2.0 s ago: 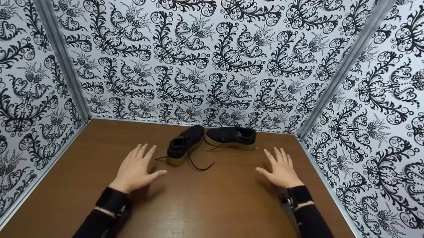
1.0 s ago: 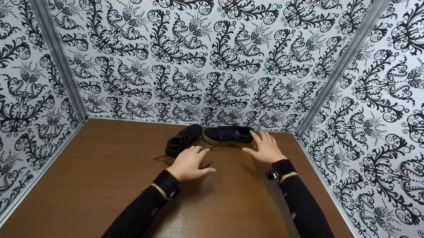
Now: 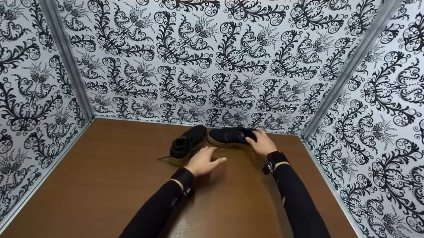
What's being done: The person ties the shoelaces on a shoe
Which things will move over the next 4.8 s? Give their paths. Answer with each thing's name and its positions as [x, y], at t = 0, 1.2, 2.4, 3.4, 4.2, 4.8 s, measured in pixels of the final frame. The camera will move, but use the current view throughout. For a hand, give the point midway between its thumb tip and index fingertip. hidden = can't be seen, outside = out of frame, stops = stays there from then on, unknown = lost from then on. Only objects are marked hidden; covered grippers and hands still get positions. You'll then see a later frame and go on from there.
black sneaker with tan sole: [232, 137] [235, 144] [233, 150] [225, 170] [219, 186] [217, 187]
left hand: [223, 154] [223, 155] [226, 152] [219, 172] [210, 189] [209, 189]
right hand: [251, 136] [253, 144] [246, 151] [237, 172] [230, 189] [229, 191]

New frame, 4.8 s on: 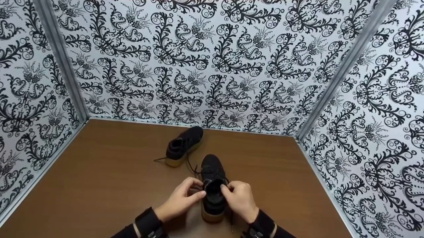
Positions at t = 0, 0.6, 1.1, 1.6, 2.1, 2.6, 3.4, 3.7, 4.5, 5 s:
left hand: [206, 190] [204, 191] [204, 191] [211, 183] [215, 184] [209, 177] [195, 162] [191, 157] [188, 149] [193, 144]
right hand: [225, 192] [222, 193] [221, 191] [220, 184] [220, 184] [219, 184] [224, 170] [232, 163] [242, 151] [244, 147]

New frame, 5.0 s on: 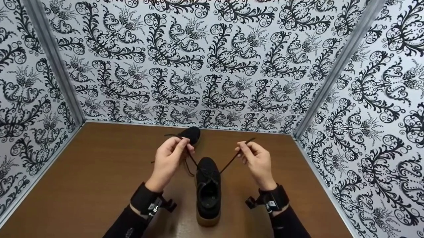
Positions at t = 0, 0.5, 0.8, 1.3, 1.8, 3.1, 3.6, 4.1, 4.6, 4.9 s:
left hand: [189, 145] [193, 144] [196, 145] [203, 144] [208, 139] [217, 139] [219, 142] [222, 144] [219, 141] [218, 142]
right hand: [241, 147] [241, 145] [239, 145] [229, 148] [227, 142] [222, 133] [220, 131] [219, 129] [223, 137] [226, 142]

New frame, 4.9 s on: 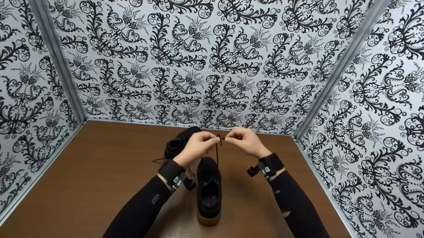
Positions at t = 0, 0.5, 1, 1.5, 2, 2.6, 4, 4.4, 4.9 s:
right hand: [227, 142] [232, 141] [231, 145] [227, 151] [225, 153] [224, 153] [219, 156] stops

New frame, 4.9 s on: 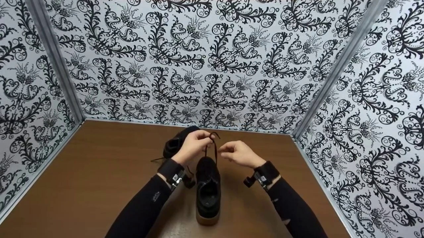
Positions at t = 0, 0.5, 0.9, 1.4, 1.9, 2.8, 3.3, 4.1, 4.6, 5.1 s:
left hand: [214, 142] [214, 140] [209, 141] [196, 152] [186, 164] [178, 183] [195, 181] [194, 185] [187, 182] [182, 186]
right hand: [220, 155] [219, 158] [228, 158] [238, 160] [245, 167] [247, 179] [225, 179] [226, 183] [231, 180] [237, 182]

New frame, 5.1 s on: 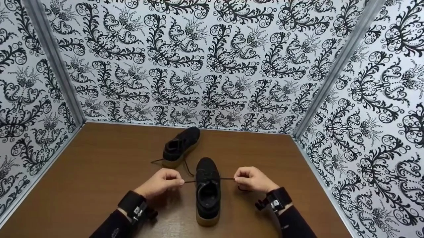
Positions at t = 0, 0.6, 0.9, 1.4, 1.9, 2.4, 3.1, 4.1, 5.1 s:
left hand: [182, 187] [182, 187] [187, 190] [189, 183] [190, 172] [194, 162] [194, 181] stops
right hand: [237, 182] [238, 184] [237, 183] [237, 183] [237, 183] [236, 183] [234, 185] [235, 178] [211, 162]

